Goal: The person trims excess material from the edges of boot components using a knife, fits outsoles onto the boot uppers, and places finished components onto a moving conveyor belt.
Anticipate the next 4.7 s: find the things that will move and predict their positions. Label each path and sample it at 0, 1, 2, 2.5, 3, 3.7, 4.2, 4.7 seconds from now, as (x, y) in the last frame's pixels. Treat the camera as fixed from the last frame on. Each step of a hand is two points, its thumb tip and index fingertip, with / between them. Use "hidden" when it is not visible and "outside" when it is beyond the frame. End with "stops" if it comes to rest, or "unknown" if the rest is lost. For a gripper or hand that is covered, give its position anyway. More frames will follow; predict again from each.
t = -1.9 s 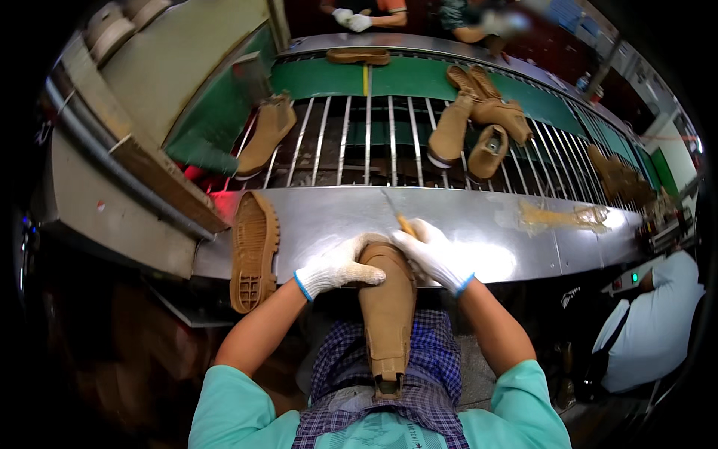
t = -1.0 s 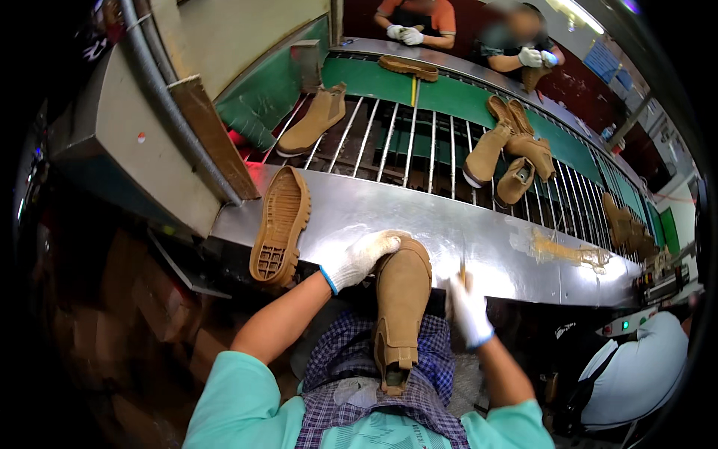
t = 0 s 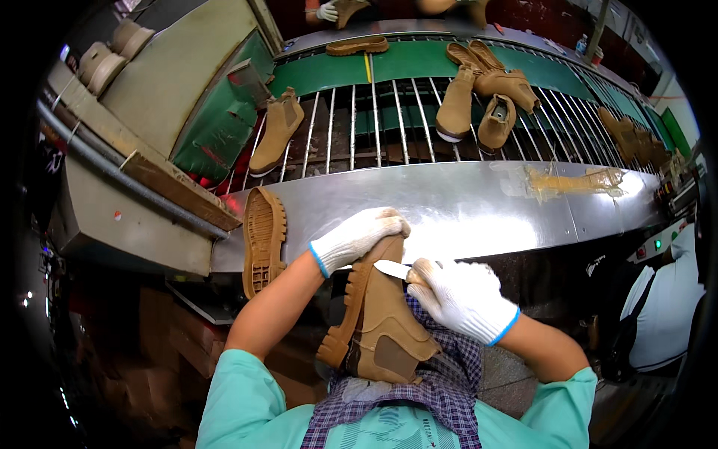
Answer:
tan suede boot with lugged outsole: (379, 314) (371, 323) (349, 313) (352, 190) (336, 233) (379, 205) (387, 196) (443, 201)
wooden-handled knife: (404, 273) (383, 273) (456, 209) stops
left hand: (399, 223)/(406, 233) (384, 237)/(384, 245) (310, 365)/(313, 349) (329, 233)/(300, 186) (295, 283)/(264, 233) (349, 266)/(332, 198) (368, 254)/(342, 189) (393, 242)/(391, 210)
right hand: (416, 292)/(424, 269) (408, 288)/(416, 270) (401, 188)/(376, 214) (370, 213)/(373, 163) (437, 166)/(395, 151) (461, 191)/(422, 132) (439, 209)/(418, 151) (446, 199)/(446, 180)

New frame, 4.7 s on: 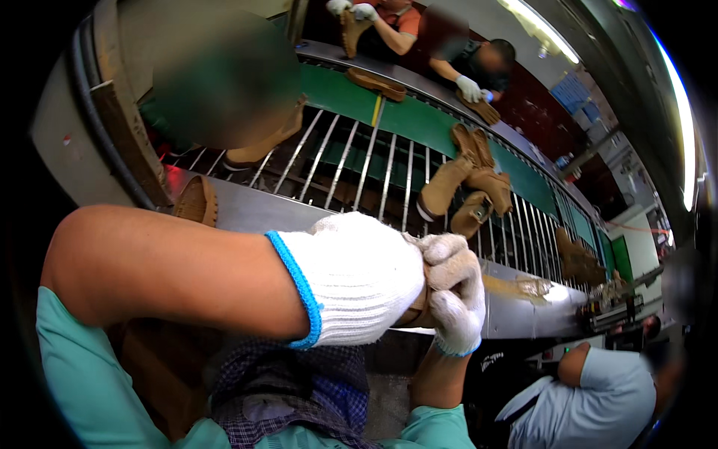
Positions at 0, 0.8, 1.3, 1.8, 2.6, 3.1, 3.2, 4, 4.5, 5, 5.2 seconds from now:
tan suede boot with lugged outsole: (420, 301) (366, 363) (337, 369) (316, 365) (307, 368) (309, 372) (310, 370) (308, 369) stops
left hand: (356, 319)/(361, 284) (339, 401)/(367, 378) (322, 426)/(334, 418) (299, 434)/(313, 427) (272, 431)/(290, 427) (323, 374)/(304, 352) (327, 373)/(317, 353) (321, 373)/(311, 357) (319, 378)/(318, 362) (317, 383)/(317, 358) (318, 386)/(319, 355)
right hand: (428, 305)/(431, 284) (398, 405)/(422, 386) (365, 422)/(383, 376) (334, 417)/(345, 393) (340, 388)/(340, 388) (344, 343)/(354, 370) (342, 337)/(361, 369) (333, 358)/(358, 382) (331, 375)/(351, 391) (331, 396)/(353, 404) (320, 405)/(340, 410)

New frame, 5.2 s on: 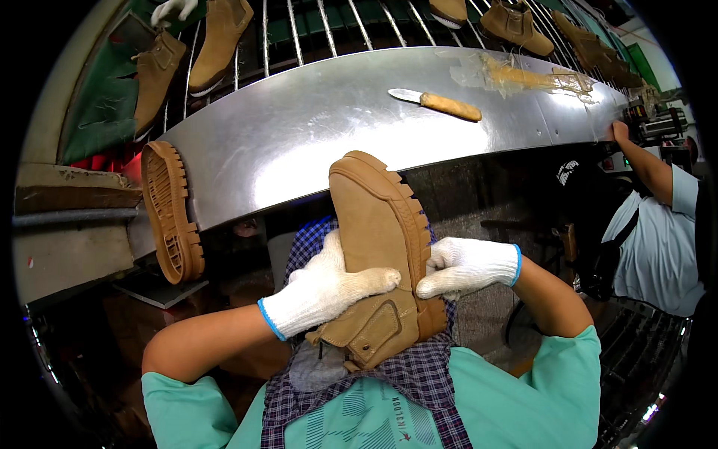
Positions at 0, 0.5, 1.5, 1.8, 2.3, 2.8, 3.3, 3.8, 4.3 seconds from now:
tan suede boot with lugged outsole: (376, 260) (378, 259) (306, 110) (307, 138) (317, 153) (315, 151) (316, 145) (313, 156) (308, 148)
wooden-handled knife: (438, 103) (438, 103) (438, 103) (426, 102) (457, 91) (314, 155) (290, 165) (275, 258) (331, 150)
left hand: (403, 275)/(386, 232) (397, 274)/(379, 230) (296, 170)/(246, 85) (279, 161)/(255, 117) (299, 189)/(248, 131) (297, 182)/(255, 123) (292, 181)/(254, 126) (292, 183)/(258, 140) (277, 168)/(253, 129)
right hand: (414, 295)/(437, 289) (422, 308)/(443, 292) (355, 170)/(397, 63) (433, 132)/(437, 98) (476, 126)/(467, 111) (331, 175)/(341, 157) (297, 176)/(295, 140) (318, 272)/(271, 231) (358, 183)/(328, 145)

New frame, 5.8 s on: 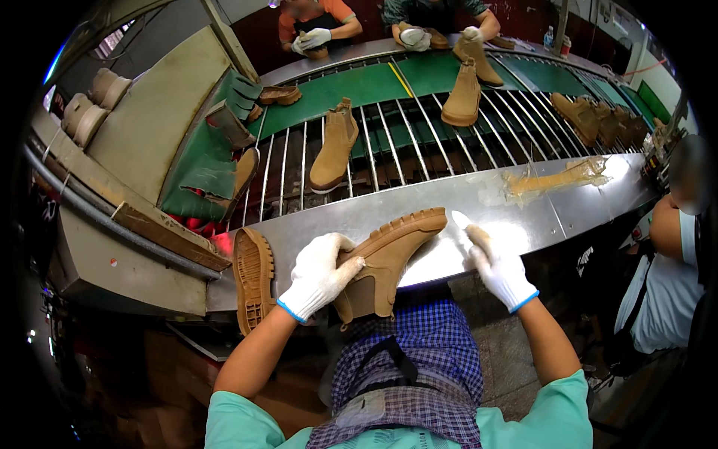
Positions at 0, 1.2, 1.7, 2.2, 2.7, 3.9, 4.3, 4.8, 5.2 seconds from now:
tan suede boot with lugged outsole: (384, 260) (398, 195) (402, 183) (436, 184) (450, 225) (427, 333) (418, 281) (451, 120) (451, 120)
wooden-handled knife: (470, 230) hidden (478, 243) stops
tan suede boot upper: (334, 146) (334, 146) (334, 146) (334, 146) (334, 146) (334, 146) (334, 146) (334, 146) (356, 140)
left hand: (356, 264)/(343, 244) (395, 190)/(354, 151) (407, 179)/(372, 147) (461, 235)/(443, 180) (447, 278)/(451, 226) (415, 408)/(422, 402) (373, 361)/(378, 353) (338, 274)/(324, 245) (360, 149)/(331, 128)
right hand: (472, 250)/(468, 227) (433, 153)/(434, 111) (432, 157)/(434, 128) (476, 167)/(470, 148) (466, 196)/(479, 197) (443, 358)/(449, 323) (438, 260)/(422, 255) (374, 220)/(379, 218) (365, 202)/(366, 201)

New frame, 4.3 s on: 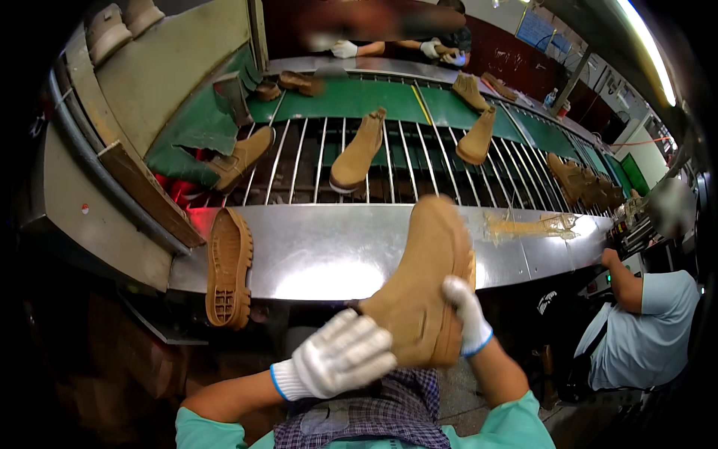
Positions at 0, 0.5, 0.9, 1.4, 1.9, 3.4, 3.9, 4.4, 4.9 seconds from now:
tan suede boot with lugged outsole: (421, 292) (471, 153) (471, 153) (471, 153) (471, 153) (471, 153) hidden hidden hidden
tan suede boot upper: (358, 153) (358, 153) (368, 148) (347, 155) (357, 289) (432, 380) (417, 399) (438, 391) (437, 395)
brown rubber outsole: (229, 267) (229, 267) (229, 267) (229, 267) (229, 267) (385, 328) (397, 331) (379, 321) (389, 331)
left hand: (373, 366)/(386, 356) (338, 273)/(332, 239) (370, 157)/(347, 129) (353, 142)/(350, 140) (258, 180)/(258, 144) (398, 297)/(415, 291) (414, 301)/(430, 308) (387, 322)/(394, 290) (407, 324)/(410, 309)
right hand: (447, 272)/(425, 268) (373, 228)/(376, 227) (371, 208)/(369, 207) (369, 198)/(365, 199) (383, 274)/(351, 277) (464, 360)/(412, 364) (442, 378)/(405, 387) (469, 378)/(416, 381) (467, 379)/(416, 383)

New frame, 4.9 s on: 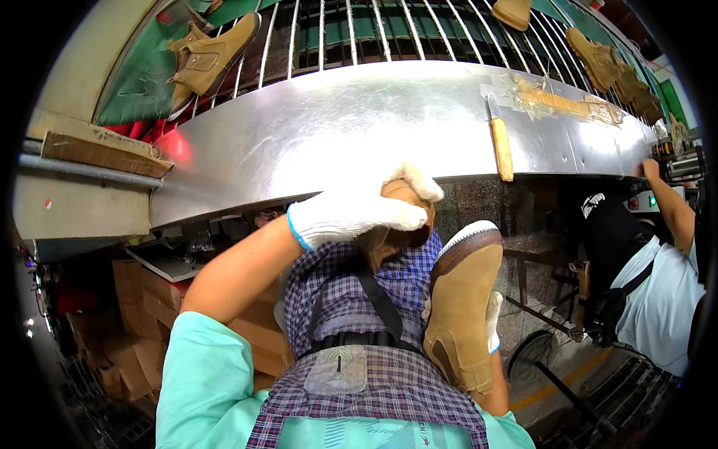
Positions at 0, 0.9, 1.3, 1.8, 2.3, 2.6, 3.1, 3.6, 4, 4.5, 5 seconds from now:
tan suede boot upper: (462, 305) (426, 107) (422, 102) (422, 102) (422, 102) (422, 102) (422, 102) (422, 96) (513, 248) (436, 301) (426, 310)
brown rubber outsole: (398, 224) (338, 223) (404, 214) (396, 286) (388, 272) (388, 270) (384, 264) (387, 271) (393, 256) (385, 242) (386, 236)
left hand: (417, 218)/(422, 195) (332, 232)/(292, 184) (386, 240)/(396, 177) (380, 293)/(398, 260) (382, 267)/(400, 236) (380, 232)/(395, 230) (369, 219)/(394, 216) (378, 237)/(400, 227) (382, 202)/(405, 207) (398, 185)/(425, 189) (401, 188)/(428, 188)
right hand: (498, 289)/(440, 286) (470, 114)/(460, 105) (393, 227)/(416, 172) (401, 295)/(400, 286) (400, 275)/(411, 253) (396, 256)/(401, 236) (395, 266)/(408, 234) (429, 131)/(455, 91) (544, 241)/(476, 222) (464, 292)/(433, 286) (451, 300)/(429, 293)

